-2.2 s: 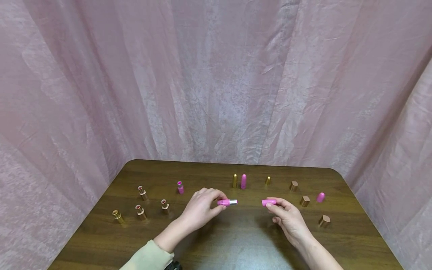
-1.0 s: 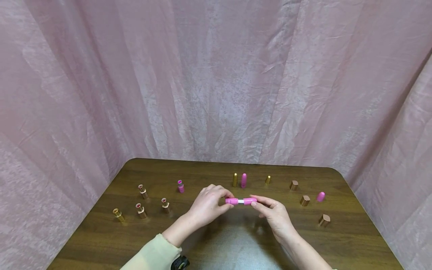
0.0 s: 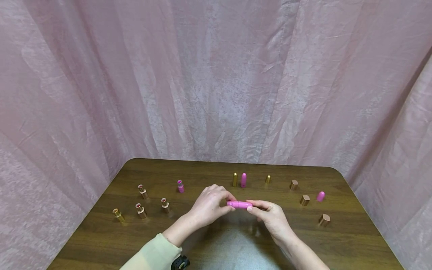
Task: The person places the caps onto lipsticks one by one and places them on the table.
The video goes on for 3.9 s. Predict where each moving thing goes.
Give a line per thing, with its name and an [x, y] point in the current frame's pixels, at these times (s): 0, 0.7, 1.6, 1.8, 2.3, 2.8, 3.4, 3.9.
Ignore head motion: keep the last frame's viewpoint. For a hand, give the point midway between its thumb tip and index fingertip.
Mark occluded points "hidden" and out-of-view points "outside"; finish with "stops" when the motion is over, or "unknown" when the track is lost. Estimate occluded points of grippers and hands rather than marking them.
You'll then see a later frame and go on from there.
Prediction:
pink lipstick tube: [234, 204] [232, 205] [225, 189] [226, 184] stops
pink lipstick cap: [246, 205] [244, 203] [227, 184] [226, 178] stops
left hand: [233, 205] [232, 206] [224, 189] [224, 182] [225, 182] [225, 181] [219, 171] [222, 182]
right hand: [245, 204] [243, 202] [254, 203] [257, 205] [261, 208] unknown

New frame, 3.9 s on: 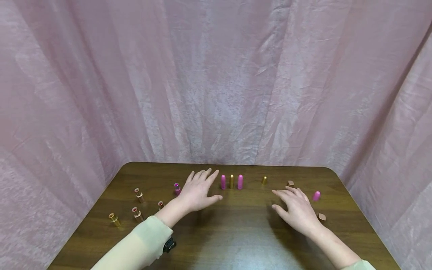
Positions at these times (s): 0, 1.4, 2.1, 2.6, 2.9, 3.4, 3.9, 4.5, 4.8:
slim gold lipstick cap: [265, 180] [264, 179] [264, 179] [262, 181] [261, 184] [262, 192] [263, 197] [264, 200] [263, 201]
left hand: [218, 183] [220, 233] [218, 233] [215, 230] [206, 220] [170, 197] [104, 202] [113, 220] [114, 220]
right hand: [270, 198] [262, 180] [260, 179] [259, 180] [258, 184] [259, 192] [260, 197] stops

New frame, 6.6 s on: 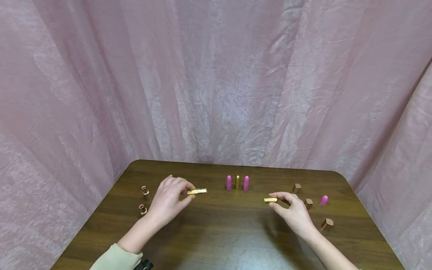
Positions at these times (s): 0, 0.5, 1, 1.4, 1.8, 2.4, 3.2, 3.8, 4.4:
slim gold lipstick cap: [271, 200] [262, 199] [253, 201] [251, 203] [249, 205] [248, 205] [245, 206] [227, 188] [220, 180]
slim gold lipstick tube: [196, 192] [228, 199] [234, 201] [236, 202] [236, 203] [236, 204] [238, 208] [224, 194] [221, 184]
left hand: [192, 193] [223, 200] [230, 202] [232, 203] [233, 204] [234, 205] [234, 209] [223, 194] [219, 184]
right hand: [267, 199] [258, 198] [250, 200] [247, 202] [245, 204] [245, 204] [241, 205] [256, 203] [262, 207]

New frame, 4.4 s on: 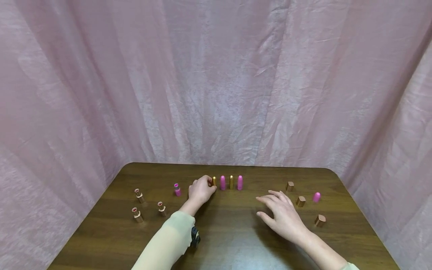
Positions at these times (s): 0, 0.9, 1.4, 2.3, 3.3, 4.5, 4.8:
pink lipstick cap: [317, 197] [317, 197] [317, 197] [317, 197] [316, 196] [289, 193] [275, 199]
left hand: [213, 185] [211, 177] [213, 170] [238, 211] [256, 243] [227, 216] [205, 198]
right hand: [255, 206] [256, 206] [279, 190] [321, 184] [312, 197] [286, 193] [272, 199]

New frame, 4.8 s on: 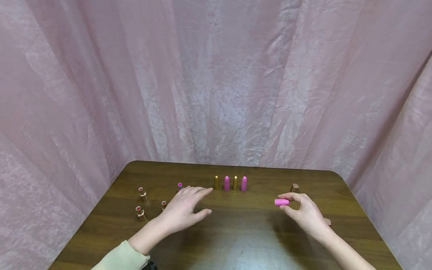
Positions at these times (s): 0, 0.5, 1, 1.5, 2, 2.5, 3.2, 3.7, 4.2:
pink lipstick cap: [281, 202] [274, 208] [274, 210] [274, 211] [274, 210] [273, 207] [266, 208] [253, 214] [248, 216]
pink lipstick tube: [180, 186] [180, 186] [181, 189] [181, 189] [183, 181] [195, 183] [214, 204] [227, 212] [230, 214]
left hand: [210, 198] [180, 182] [180, 191] [180, 191] [181, 184] [194, 185] [212, 205] [225, 212] [228, 215]
right hand: [277, 201] [269, 207] [268, 210] [268, 210] [268, 209] [269, 206] [262, 208] [249, 214] [244, 216]

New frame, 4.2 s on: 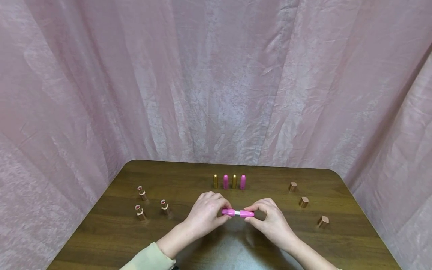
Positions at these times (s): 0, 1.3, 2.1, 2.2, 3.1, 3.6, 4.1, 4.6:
pink lipstick cap: [247, 214] [243, 215] [209, 191] [207, 186] [205, 178] stops
pink lipstick tube: [229, 212] [232, 214] [204, 195] [202, 189] [205, 184] stops
left hand: [228, 214] [232, 215] [204, 195] [202, 191] [203, 182] [205, 183] [203, 170] [213, 175]
right hand: [243, 215] [239, 214] [250, 211] [253, 211] [257, 213] [258, 216] [270, 211] [300, 205]

